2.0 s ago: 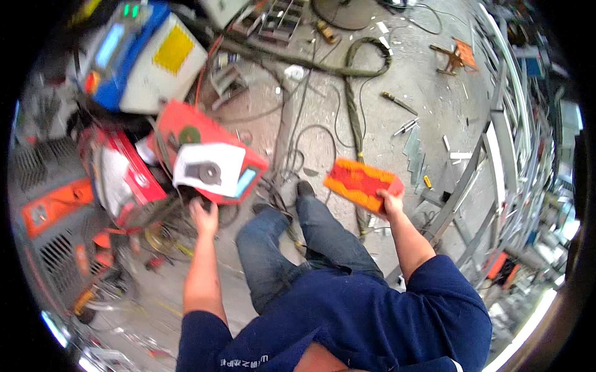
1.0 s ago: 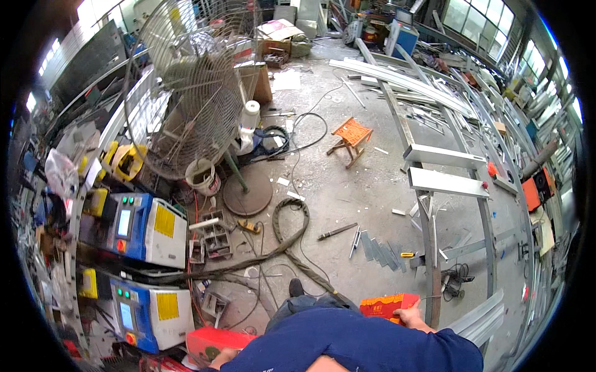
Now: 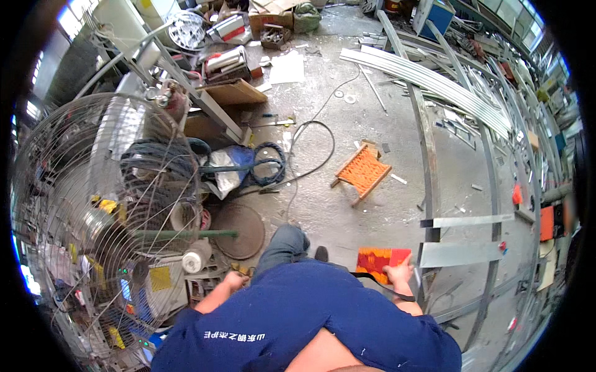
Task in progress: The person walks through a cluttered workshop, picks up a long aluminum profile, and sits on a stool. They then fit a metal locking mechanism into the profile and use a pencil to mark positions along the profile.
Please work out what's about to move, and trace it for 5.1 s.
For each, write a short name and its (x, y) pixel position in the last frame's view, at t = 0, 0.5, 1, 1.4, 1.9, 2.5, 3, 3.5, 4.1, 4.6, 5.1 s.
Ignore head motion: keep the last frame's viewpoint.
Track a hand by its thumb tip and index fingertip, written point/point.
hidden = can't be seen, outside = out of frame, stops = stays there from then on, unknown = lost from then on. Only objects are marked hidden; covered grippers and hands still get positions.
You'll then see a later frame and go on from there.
red and yellow box: (383, 263) (394, 197) (360, 99) (334, 48) (327, 25) (291, 7) outside (242, 3) (212, 21) stops
left hand: (250, 280)/(244, 281) (264, 152)/(259, 156) (246, 133)/(242, 139) (265, 101)/(263, 107) (238, 35)/(235, 39) (241, 49)/(241, 52) (208, 27)/(208, 29) (220, 39)/(220, 42) (201, 35)/(203, 35) (202, 36)/(203, 37) (206, 27)/(206, 29)
right hand: (385, 269)/(413, 251) (386, 204)/(409, 192) (370, 129)/(383, 119) (342, 45)/(351, 36) (327, 27)/(336, 19) (294, 5)/outside outside outside (217, 15)/(220, 16) (232, 16)/(234, 17) (239, 18)/(242, 21)

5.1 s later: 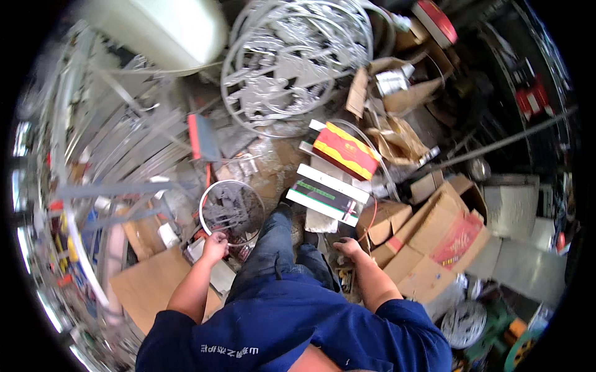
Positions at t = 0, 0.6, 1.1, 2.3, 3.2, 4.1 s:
left hand: (227, 240)/(227, 237) (243, 317)/(240, 318) (296, 349)/(293, 344) outside outside outside
right hand: (333, 245)/(341, 240) (366, 242)/(366, 245) (277, 243)/(277, 237) (213, 312)/(213, 309) (177, 343)/(176, 340) (151, 346)/(150, 342)

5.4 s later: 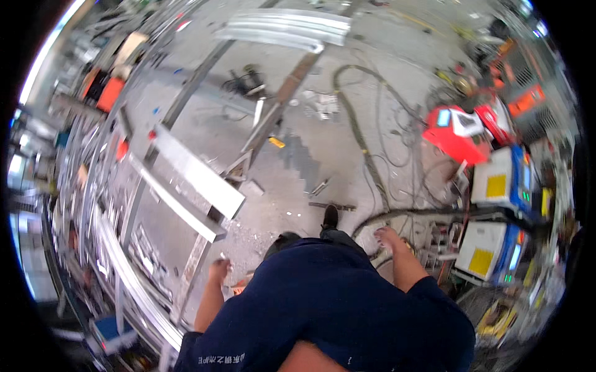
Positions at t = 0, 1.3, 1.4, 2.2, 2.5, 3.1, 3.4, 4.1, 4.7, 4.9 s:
left hand: (226, 265)/(227, 267) (242, 245)/(244, 251) (241, 246)/(243, 252) (243, 254)/(244, 259) (246, 251)/(247, 257) (238, 253)/(239, 257) (239, 248)/(241, 252) (250, 253)/(251, 260) (246, 253)/(246, 259) (245, 249)/(244, 257)
right hand: (371, 236)/(371, 234) (377, 207)/(377, 208) (376, 208)/(376, 208) (382, 199)/(379, 203) (378, 207)/(379, 209) (372, 211)/(373, 214) (374, 216)/(376, 217) (377, 198)/(375, 199) (382, 201)/(385, 197) (381, 205)/(382, 201)

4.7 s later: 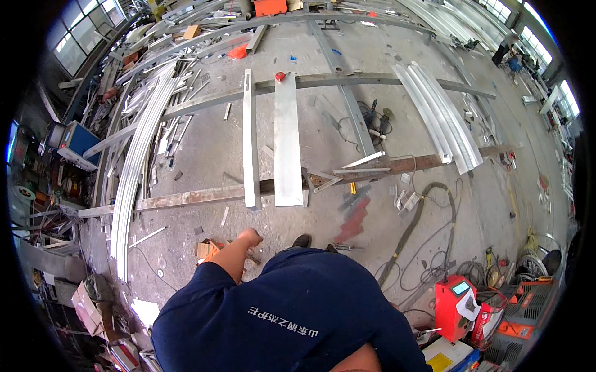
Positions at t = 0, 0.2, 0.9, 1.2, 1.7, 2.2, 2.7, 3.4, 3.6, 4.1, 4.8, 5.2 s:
left hand: (263, 240)/(256, 241) (265, 237)/(256, 240) (262, 240)/(256, 244) (254, 238)/(250, 239) (268, 208)/(264, 210) (315, 198)/(309, 195) (364, 184)/(357, 181) (421, 168)/(415, 167) (401, 191)/(395, 191) (423, 231)/(415, 235) (413, 229)/(406, 234) (411, 227)/(404, 233)
right hand: (378, 306)/(381, 305) (374, 307)/(376, 304) (371, 305)/(371, 307) (366, 308)/(367, 306) (347, 317)/(344, 320) (401, 284)/(401, 285) (411, 297)/(407, 297) (451, 264)/(447, 268) (458, 260)/(456, 259) (481, 226)/(479, 228) stops

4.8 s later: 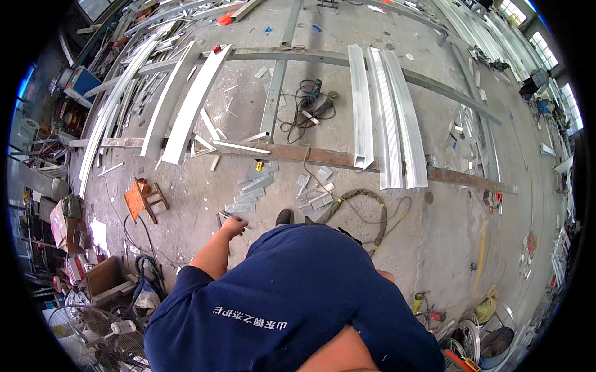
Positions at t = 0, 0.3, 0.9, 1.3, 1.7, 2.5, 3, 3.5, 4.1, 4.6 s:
left hand: (249, 223)/(245, 226) (250, 221)/(246, 224) (245, 233)/(242, 237) (241, 232)/(239, 237) (232, 231)/(230, 233) (221, 283)/(222, 286) (203, 282)/(206, 286) (170, 261)/(174, 264) (136, 245)/(138, 251) (116, 162)/(116, 166)
right hand: (376, 271)/(374, 273) (371, 273)/(370, 276) (374, 268)/(374, 269) (375, 262)/(375, 263) (368, 263)/(367, 265) (349, 207)/(351, 210) (310, 212)/(316, 214) (250, 191)/(257, 192) (160, 146)/(166, 148) (204, 229)/(206, 232)

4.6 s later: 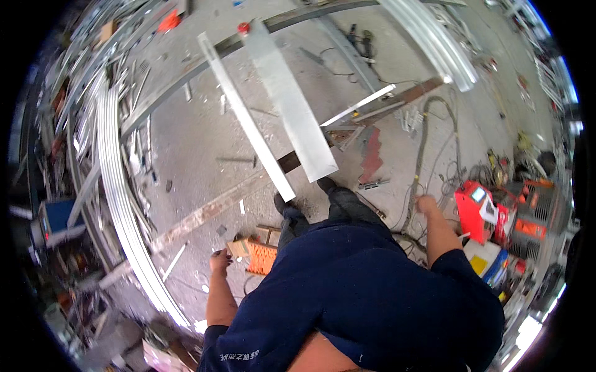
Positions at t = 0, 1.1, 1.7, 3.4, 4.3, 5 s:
slotted aluminum profile: (245, 116) (245, 116) (245, 116) (245, 116) (235, 103) (229, 93)
left hand: (225, 248)/(226, 251) (252, 273)/(248, 274) (253, 248)/(249, 248) (256, 226)/(249, 224) (245, 112)/(233, 118) (249, 118)/(233, 123)
right hand: (414, 199)/(415, 201) (385, 253)/(385, 255) (380, 255)/(380, 254) (382, 235)/(383, 236) (318, 97)/(325, 87) (243, 38)/(241, 28)

